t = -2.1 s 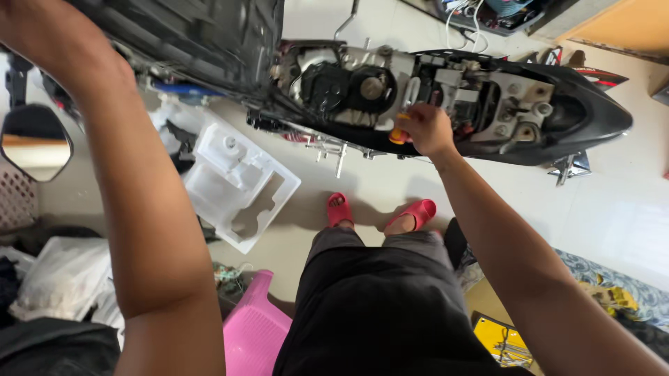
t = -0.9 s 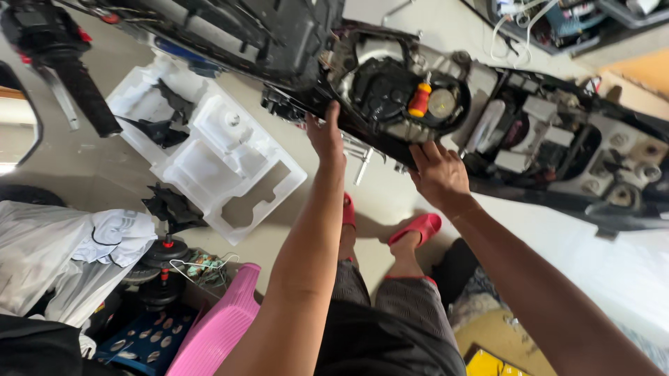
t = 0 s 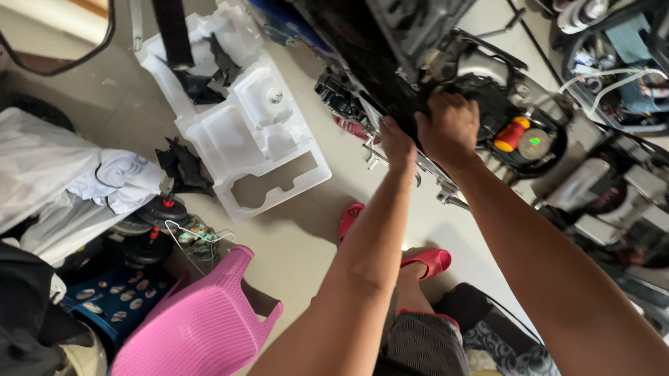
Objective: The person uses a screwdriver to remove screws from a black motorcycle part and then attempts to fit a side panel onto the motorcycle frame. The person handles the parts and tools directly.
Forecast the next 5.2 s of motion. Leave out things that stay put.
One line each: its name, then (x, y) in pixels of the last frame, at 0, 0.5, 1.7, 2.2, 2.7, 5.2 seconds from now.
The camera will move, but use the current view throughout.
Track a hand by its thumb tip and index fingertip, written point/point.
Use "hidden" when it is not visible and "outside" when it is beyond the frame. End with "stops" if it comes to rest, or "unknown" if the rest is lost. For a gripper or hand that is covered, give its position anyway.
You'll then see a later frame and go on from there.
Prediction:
long black Raider side panel with red stripe: (486, 188) (491, 190) (478, 204) (428, 169) (467, 225) (519, 211)
left hand: (389, 117)/(380, 114) (391, 123)/(377, 122) (375, 100)/(359, 85) (376, 99)/(363, 86) (397, 142)/(385, 130) (537, 248)/(572, 239)

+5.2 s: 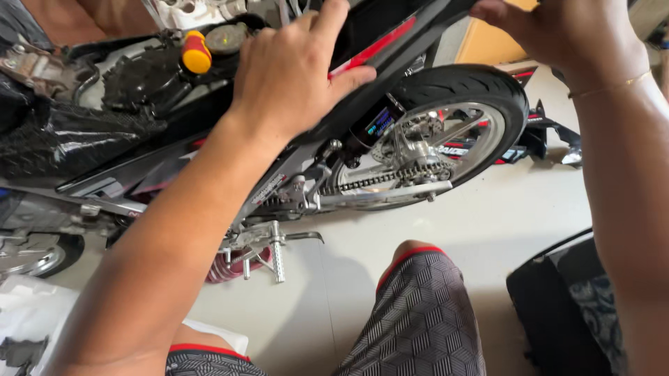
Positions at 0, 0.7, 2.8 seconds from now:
long black Raider side panel with red stripe: (314, 89) (357, 77) (259, 128)
left hand: (371, 81)/(343, 5) outside (87, 182)/(69, 197)

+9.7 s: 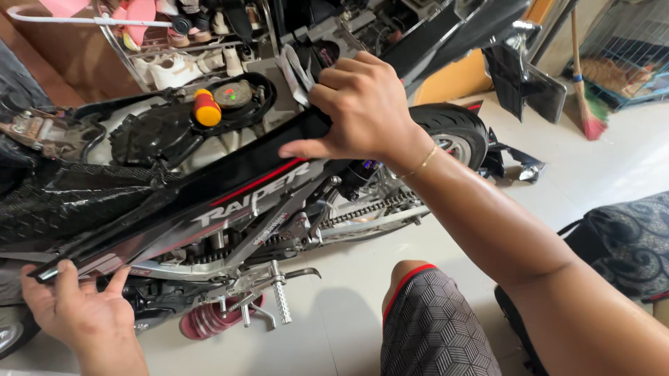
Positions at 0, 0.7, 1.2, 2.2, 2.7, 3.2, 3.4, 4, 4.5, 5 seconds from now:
long black Raider side panel with red stripe: (293, 162) (324, 139) (342, 127) (222, 212) (231, 285) outside outside outside (521, 278) hidden
left hand: (71, 268)/(23, 259) (294, 193)/(214, 157) (360, 149)/(331, 85) (250, 269)/(193, 237) (253, 333)/(189, 315) outside/(263, 368) outside (164, 360)/(155, 347) (379, 319)/(307, 300) unknown
right hand: (278, 154)/(332, 111) (368, 129)/(376, 133) (396, 104)/(394, 111) (354, 166)/(368, 117) (326, 252)/(315, 226) (356, 354)/(329, 308) outside/(306, 352) (337, 339)/(315, 317) outside/(662, 222) unknown

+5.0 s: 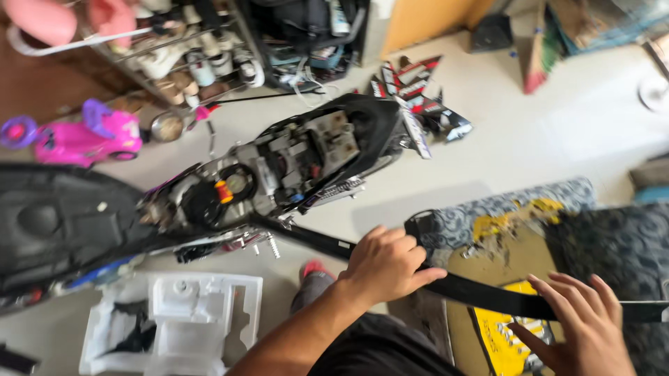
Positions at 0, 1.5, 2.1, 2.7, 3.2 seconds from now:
long black Raider side panel with red stripe: (460, 288) (401, 77) (382, 97) (376, 100) (376, 100)
left hand: (440, 275)/(408, 266) (427, 87)/(422, 92) (427, 105)/(417, 107) (418, 100)/(415, 103) outside
right hand: (519, 323)/(541, 281) (419, 82)/(429, 86) (390, 99)/(392, 93) (422, 83)/(413, 84) outside

